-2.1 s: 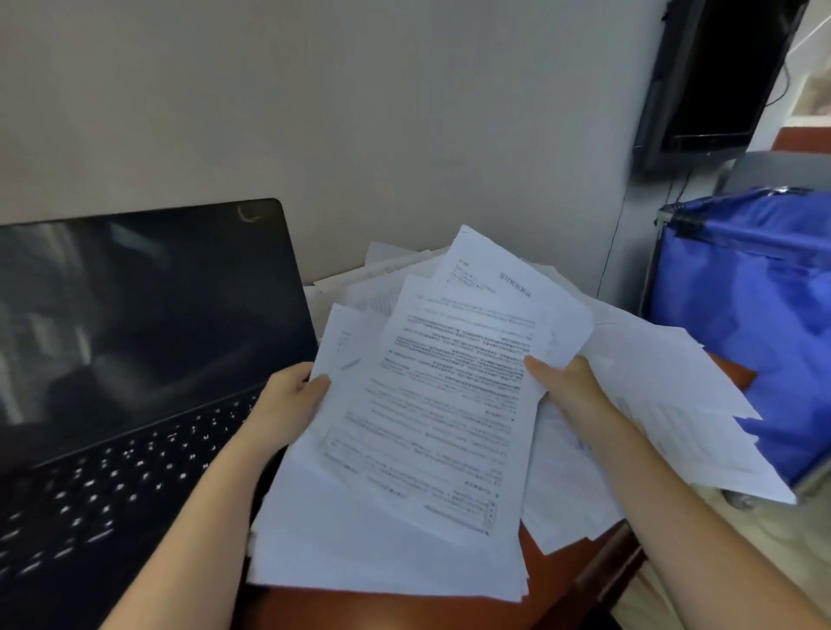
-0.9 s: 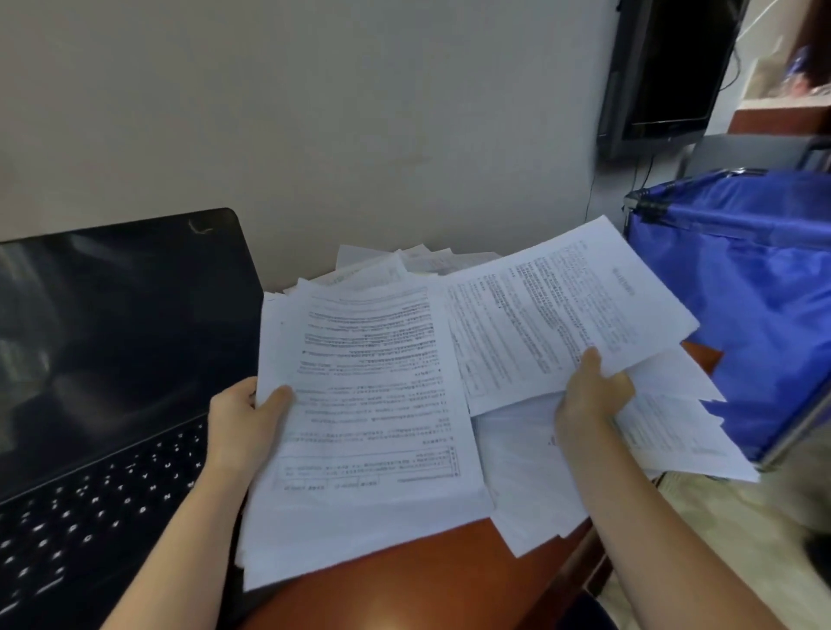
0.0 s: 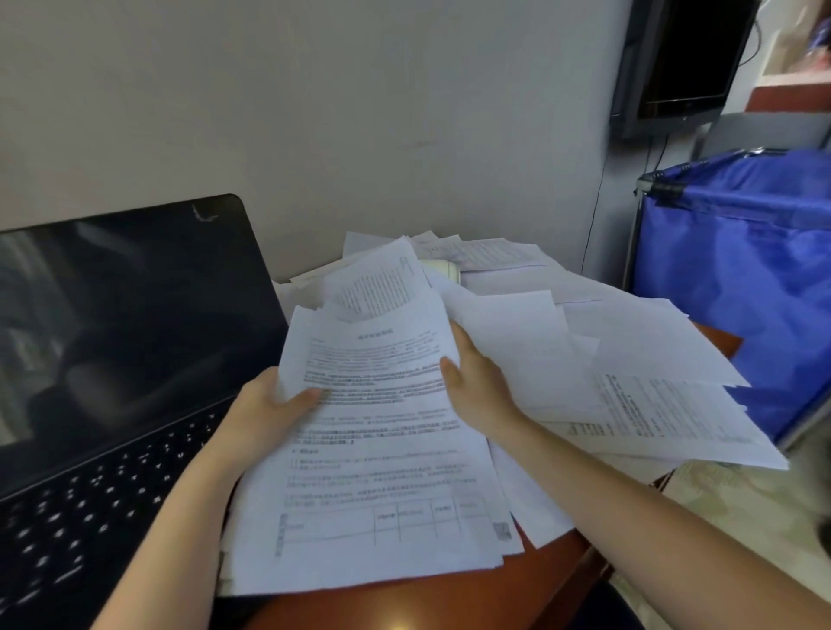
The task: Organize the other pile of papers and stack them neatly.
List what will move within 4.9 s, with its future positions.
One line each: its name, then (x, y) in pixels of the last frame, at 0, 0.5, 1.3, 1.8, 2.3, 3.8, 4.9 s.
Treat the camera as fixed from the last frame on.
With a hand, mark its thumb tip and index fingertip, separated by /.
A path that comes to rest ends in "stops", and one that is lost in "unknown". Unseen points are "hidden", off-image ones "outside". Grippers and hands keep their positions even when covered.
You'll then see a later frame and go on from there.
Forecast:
thick stack of white papers: (370, 448) (330, 417) (361, 401) (350, 394) (360, 489) (353, 429) (385, 438)
printed form with QR code: (377, 442) (334, 416) (366, 405) (356, 394) (374, 515) hidden hidden
sheet of printed paragraphs: (377, 282) (376, 286) (491, 309) (541, 263) (421, 356) (344, 431) hidden
blank white sheet: (519, 357) (519, 357) (519, 357) (519, 357) (519, 357) (506, 393) (397, 417)
left hand: (319, 380)/(320, 379) (264, 372)/(258, 365) (292, 369)/(290, 354) (278, 371)/(274, 355) (299, 381)/(317, 383) (273, 377)/(270, 366) (288, 351)/(297, 361)
right hand: (446, 353)/(450, 309) (430, 325)/(437, 323) (554, 334)/(548, 324) (594, 342)/(593, 322) (544, 340)/(537, 350) (460, 347)/(484, 318) (478, 363)/(469, 380)

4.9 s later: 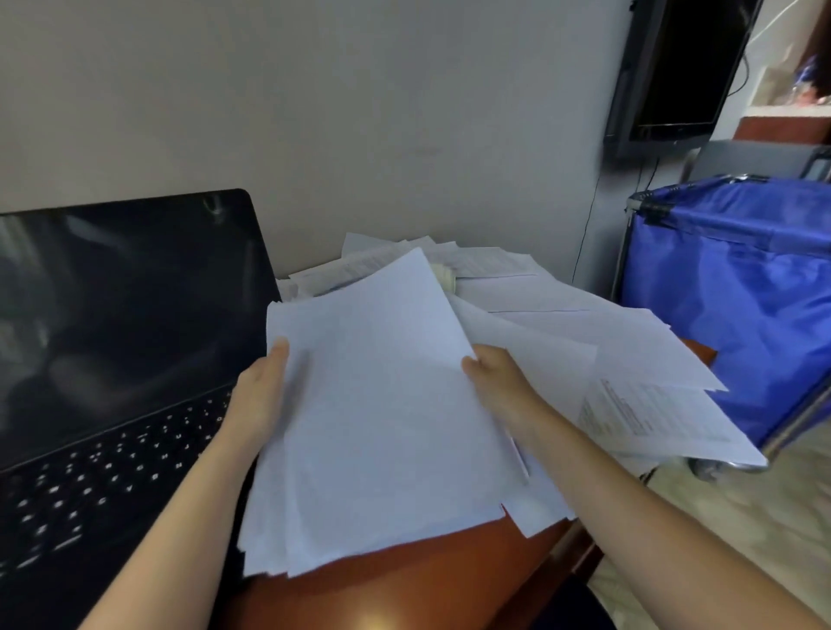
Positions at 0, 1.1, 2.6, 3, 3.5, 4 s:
thick stack of white papers: (377, 429) (371, 459) (374, 442) (367, 440) (364, 508) (373, 499)
blank white sheet: (390, 409) (378, 456) hidden hidden hidden hidden
printed form with QR code: (539, 357) (523, 332) (383, 442) (375, 433) (363, 523) (360, 527)
white sheets with blank backs: hidden hidden (572, 368) (561, 382) (426, 424) (426, 426)
left hand: (288, 341)/(296, 352) (284, 393)/(290, 383) (280, 391)/(286, 384) (270, 391)/(277, 389) (289, 381)/(286, 388) (286, 397)/(285, 378)
right hand: (469, 362)/(459, 378) (593, 321)/(593, 313) (507, 374)/(523, 363) (515, 348)/(524, 372) (317, 426)/(341, 467) (424, 381)/(437, 356)

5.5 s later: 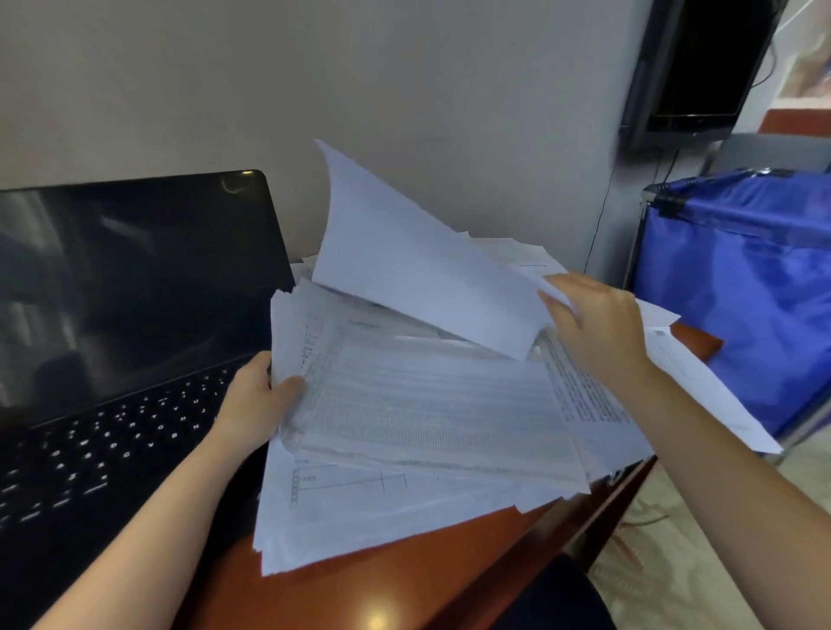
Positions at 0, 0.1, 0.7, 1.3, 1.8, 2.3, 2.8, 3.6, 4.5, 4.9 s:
thick stack of white papers: (390, 481) (388, 480) (398, 480) (396, 475) (351, 465) (383, 421) (366, 395) (373, 406) (352, 383) (354, 382)
printed form with QR code: (370, 494) (369, 493) (378, 493) (370, 488) (345, 465) hidden hidden hidden hidden hidden
white sheets with blank backs: (428, 338) (408, 343) (412, 406) (425, 402) (460, 401) (383, 402) (373, 377) (380, 394) hidden hidden
printed form with QR code: (623, 396) (623, 396) (623, 396) (623, 396) (623, 396) (623, 396) (615, 378) (609, 403) (426, 473) (413, 479)
left hand: (295, 377)/(297, 363) (281, 404)/(286, 397) (307, 355)/(308, 368) (319, 392)/(300, 351) (283, 336)/(302, 348) (321, 376)/(315, 354) (293, 356)/(290, 337) (300, 365)/(297, 352) (297, 373)/(290, 338) (289, 371)/(290, 335)
right hand: (554, 289)/(543, 288) (557, 328)/(519, 309) (593, 459)/(559, 437) (463, 370)/(468, 357) (490, 327)/(496, 330) (458, 392)/(467, 357) (519, 444)/(524, 419) (563, 349)/(567, 348) (486, 391)/(491, 364) (462, 395)/(474, 375)

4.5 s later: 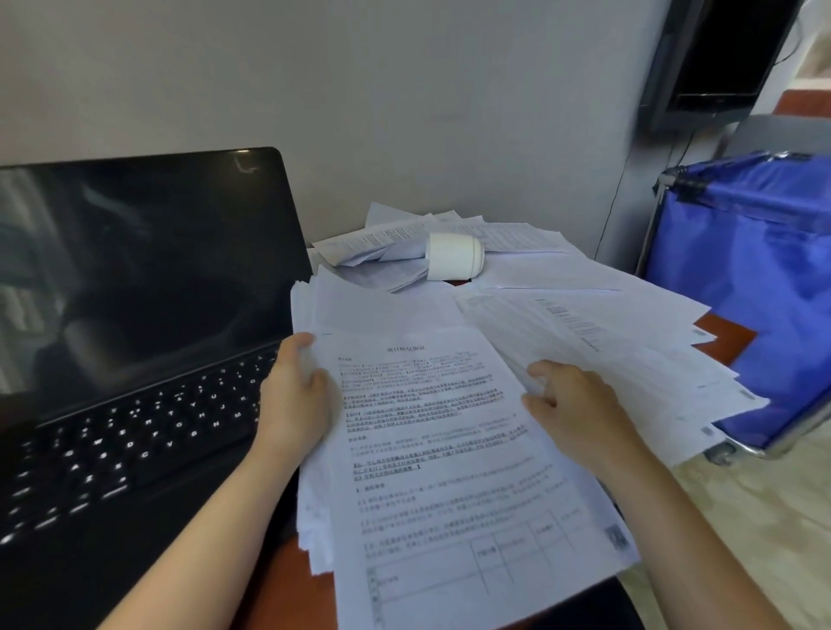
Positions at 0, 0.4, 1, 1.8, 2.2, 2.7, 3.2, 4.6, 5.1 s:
thick stack of white papers: (377, 377) (380, 376) (412, 425) (412, 391) (411, 399) (397, 403) (408, 413) (407, 416) (393, 399)
printed form with QR code: (461, 474) (441, 479) (428, 417) (436, 351) (433, 372) (422, 393) (428, 397) (447, 494) (438, 488)
blank white sheet: hidden hidden (606, 309) (595, 292) (579, 312) (578, 327) (566, 352) (402, 383) (389, 366)
left hand: (320, 367)/(310, 329) (311, 364)/(311, 326) (333, 338)/(319, 351) (335, 323)/(342, 314) (326, 323)/(329, 321) (311, 325)/(316, 324) (322, 334)/(325, 344) (331, 340)/(314, 335) (304, 330)/(305, 328)
right hand: (520, 387)/(523, 357) (496, 390)/(506, 369) (475, 346)/(494, 363) (517, 277)/(517, 287) (545, 322)/(532, 327) (523, 374)/(538, 360) (540, 340)/(557, 372) (451, 391)/(463, 338) (525, 360)/(512, 336)

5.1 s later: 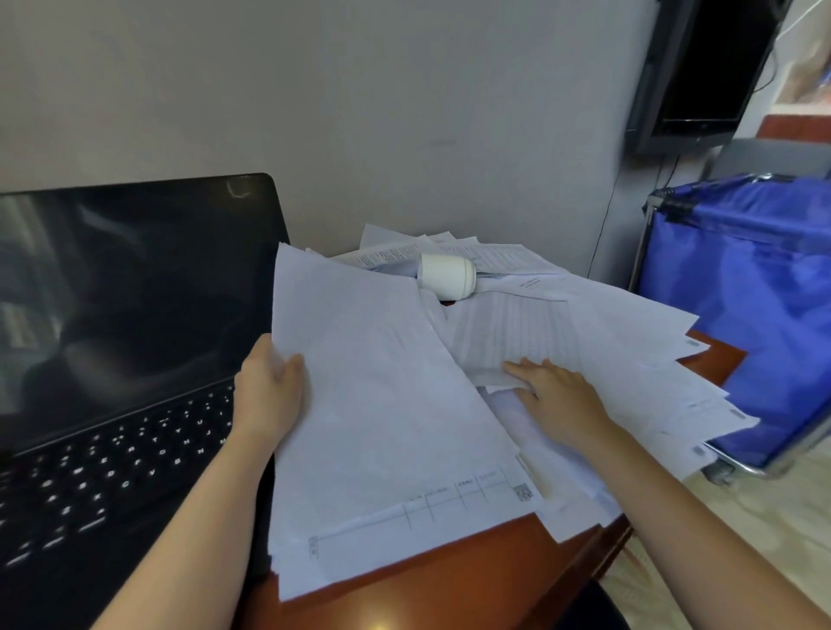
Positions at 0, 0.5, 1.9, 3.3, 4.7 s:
thick stack of white papers: (383, 422) (387, 446) (398, 429) (392, 451) (374, 426)
printed form with QR code: (422, 520) (431, 524) (452, 539) (435, 554) (435, 513)
blank white sheet: (377, 390) (362, 426) hidden hidden hidden
sheet printed with dense table: (513, 338) (435, 349) (406, 404) (343, 417) hidden
cover sheet with sparse text: (623, 312) (623, 312) (585, 317) (456, 413) (372, 405)
sheets printed with gray columns: hidden hidden (534, 374) (534, 374) (510, 339)
left hand: (293, 353)/(294, 351) (302, 354)/(307, 359) (325, 361)/(314, 342) (326, 366)/(315, 355) (293, 361)/(297, 348)
right hand: (515, 382)/(503, 357) (487, 378)/(465, 376) (586, 330)/(575, 326) (531, 395)/(542, 371) (562, 347)/(543, 338)

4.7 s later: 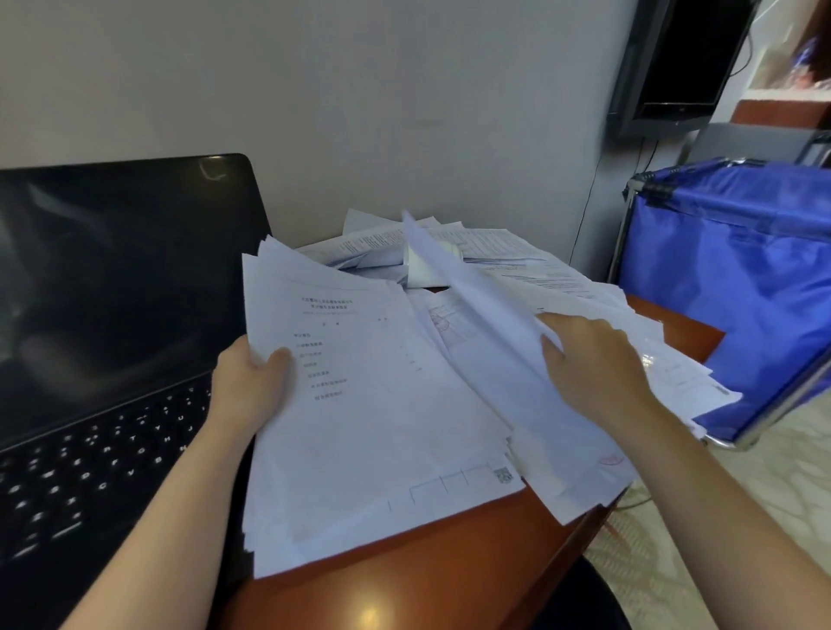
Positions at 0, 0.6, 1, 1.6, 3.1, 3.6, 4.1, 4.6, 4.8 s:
thick stack of white papers: (364, 416) (362, 437) (368, 431) (380, 424) (380, 420) (382, 428) (383, 416) stops
printed form with QR code: (428, 500) (479, 496) (490, 498) (454, 515) (450, 508) (445, 514) (453, 511) (449, 503) (449, 503)
sheets printed with gray columns: (500, 325) (422, 370) (418, 378) (407, 384) (390, 388) hidden hidden hidden hidden
sheet with table and red stamp: hidden hidden hidden hidden (565, 279) (389, 396) stops
sheet with large handwritten characters: hidden (575, 336) (575, 336) (575, 336) (575, 336) (575, 336) (574, 326) (616, 351) (617, 353)
left hand: (277, 352)/(281, 339) (297, 348)/(279, 346) (278, 343)/(280, 337) (265, 340)/(271, 363) (293, 352)/(293, 363) (317, 328)/(293, 350) (300, 351)/(294, 342) stops
right hand: (554, 332)/(534, 323) (487, 355)/(505, 331) (467, 347)/(479, 325) (474, 328)/(483, 337) (601, 296)/(595, 288) (437, 367)/(440, 349) (554, 345)/(546, 341) (522, 382)/(554, 374) (550, 374)/(547, 359)

